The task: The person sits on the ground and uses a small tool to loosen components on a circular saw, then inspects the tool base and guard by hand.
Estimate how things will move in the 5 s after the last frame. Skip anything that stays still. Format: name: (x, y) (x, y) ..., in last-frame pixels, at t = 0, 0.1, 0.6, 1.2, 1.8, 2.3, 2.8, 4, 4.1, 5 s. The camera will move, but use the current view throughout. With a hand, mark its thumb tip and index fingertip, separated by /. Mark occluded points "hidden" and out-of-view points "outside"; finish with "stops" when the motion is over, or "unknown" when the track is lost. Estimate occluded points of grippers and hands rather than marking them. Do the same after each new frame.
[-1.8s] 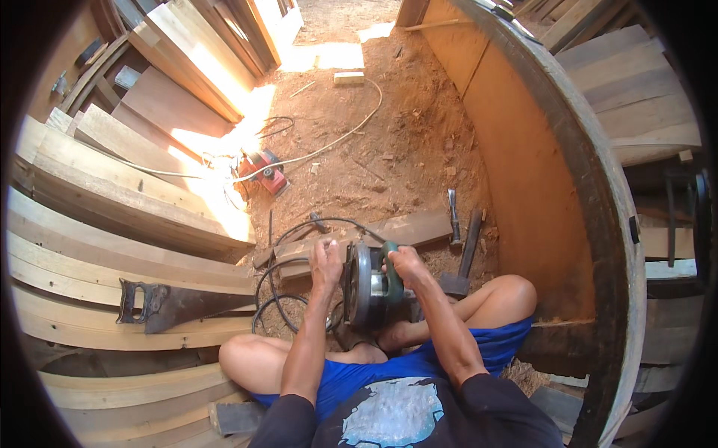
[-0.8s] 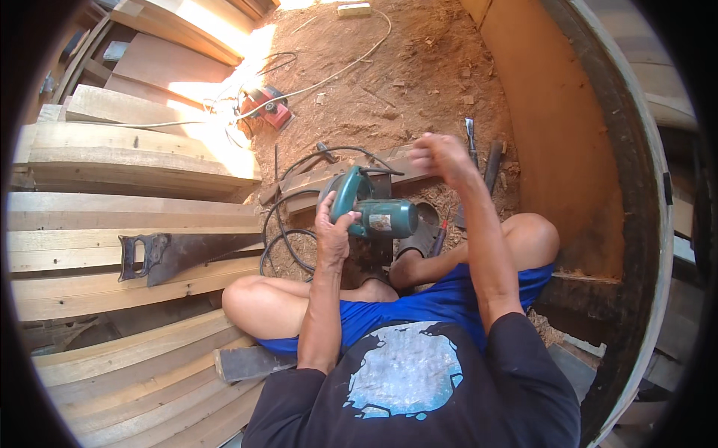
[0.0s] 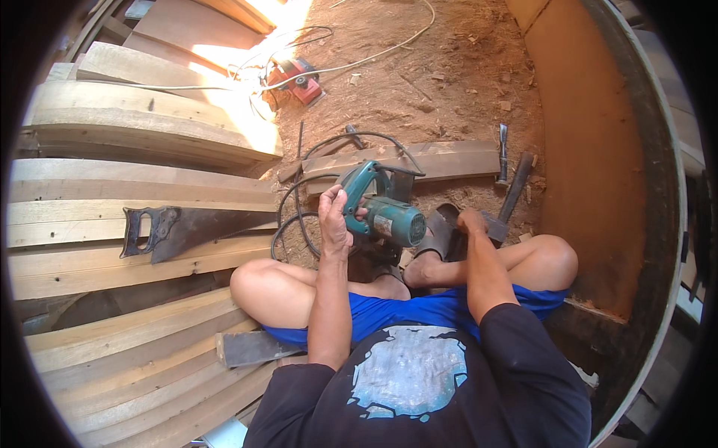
screwdriver with red and clear handle: (455, 240) (455, 240) (470, 185) (391, 234) (388, 228) (387, 228) (384, 230) (396, 233) (394, 232) (387, 230)
right hand: (463, 224)/(465, 221) (462, 222)/(464, 219) (469, 160)/(458, 153) (402, 248)/(396, 237) (397, 244)/(394, 231) (395, 244)/(391, 232) (404, 256)/(396, 234) (401, 235)/(404, 229) (403, 241)/(402, 230) (395, 241)/(403, 228)

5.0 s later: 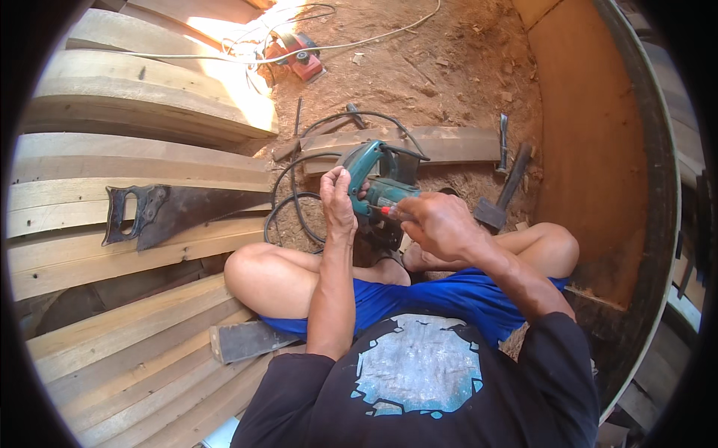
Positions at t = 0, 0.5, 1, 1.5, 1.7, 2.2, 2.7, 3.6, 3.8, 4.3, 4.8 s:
screwdriver with red and clear handle: (390, 212) (390, 210) (392, 209) (388, 206) (391, 204) (382, 205) (376, 204) (374, 207) (376, 208) (383, 211) (383, 209)
left hand: (342, 170)/(343, 167) (342, 169)/(342, 166) (344, 170)/(349, 165) (339, 171)/(343, 165) (338, 171)/(342, 166) (335, 170)/(341, 165) (334, 167)/(340, 164) (331, 166)/(338, 163) (327, 166)/(338, 163) (334, 167)/(342, 165) (335, 167)/(342, 166)
right hand: (405, 223)/(412, 211) (411, 226)/(407, 209) (413, 222)/(423, 210) (414, 224)/(404, 208) (410, 215)/(406, 199) (405, 218)/(404, 208) (397, 216)/(397, 207) (387, 206)/(406, 198) (389, 221)/(394, 209) (395, 217)/(407, 207) (399, 211)/(416, 209)

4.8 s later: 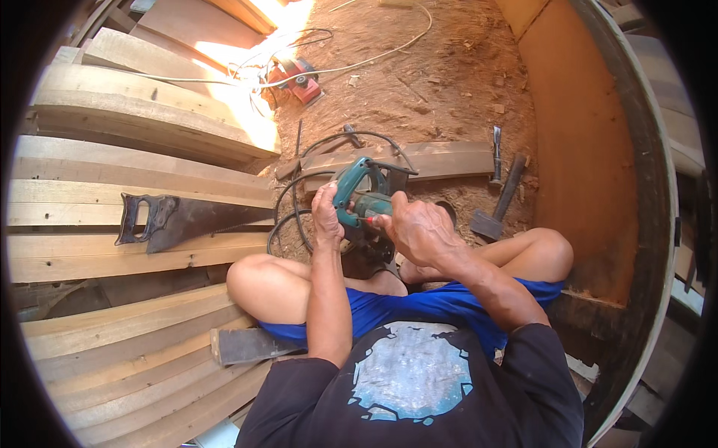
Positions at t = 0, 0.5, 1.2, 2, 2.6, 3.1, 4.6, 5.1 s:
right hand: (388, 221)/(405, 220) (395, 219)/(408, 215) (382, 223)/(393, 217) (397, 224)/(404, 219) (396, 228)/(397, 217) (398, 227)/(397, 218) (401, 229)/(396, 216) (404, 221)/(401, 211)

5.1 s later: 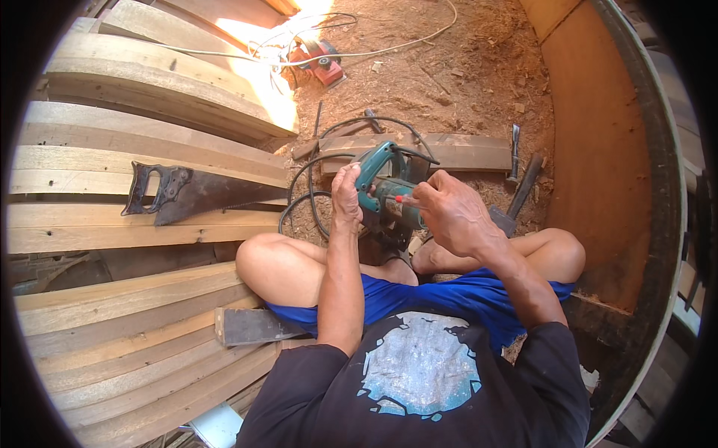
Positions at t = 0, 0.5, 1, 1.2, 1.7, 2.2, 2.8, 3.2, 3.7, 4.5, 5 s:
screwdriver with red and clear handle: (405, 200) (399, 213) (396, 218) (393, 218) (396, 219) (397, 218) (398, 219) (402, 223) (405, 218) (403, 220) (405, 224)
right hand: (425, 208)/(422, 198) (417, 227)/(412, 212) (406, 230)/(408, 219) (408, 236)/(402, 222) (414, 243)/(405, 221) (417, 239)/(401, 218) (414, 240)/(411, 224) (414, 230)/(422, 220) (424, 225)/(427, 213) (415, 232)/(422, 215) (420, 231)/(425, 222)

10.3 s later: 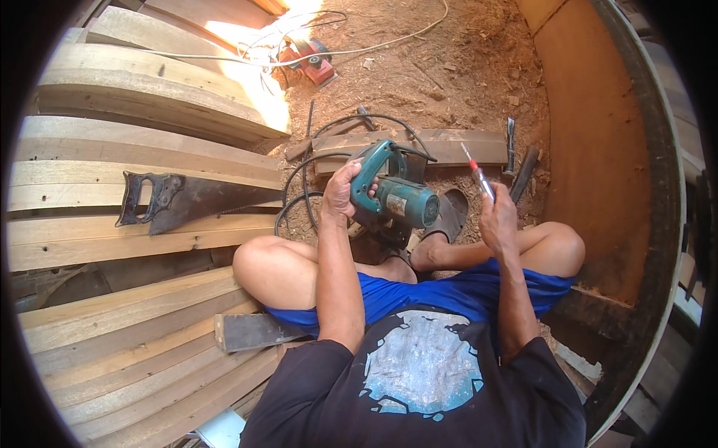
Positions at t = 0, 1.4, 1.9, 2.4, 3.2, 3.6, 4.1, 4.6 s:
left hand: (357, 164)/(370, 158) (361, 165)/(373, 156) (363, 166)/(378, 170) (399, 168)/(406, 174) (376, 167)/(389, 169) (372, 169)/(388, 161) (369, 169)/(384, 163) (358, 159)/(376, 165)
right hand: (484, 194)/(486, 185) (379, 208)/(380, 198) (391, 164)/(402, 168) (399, 159)/(405, 167) (400, 204)/(402, 201) (392, 209)/(394, 199) (390, 208)/(392, 198) (453, 172)/(455, 170)

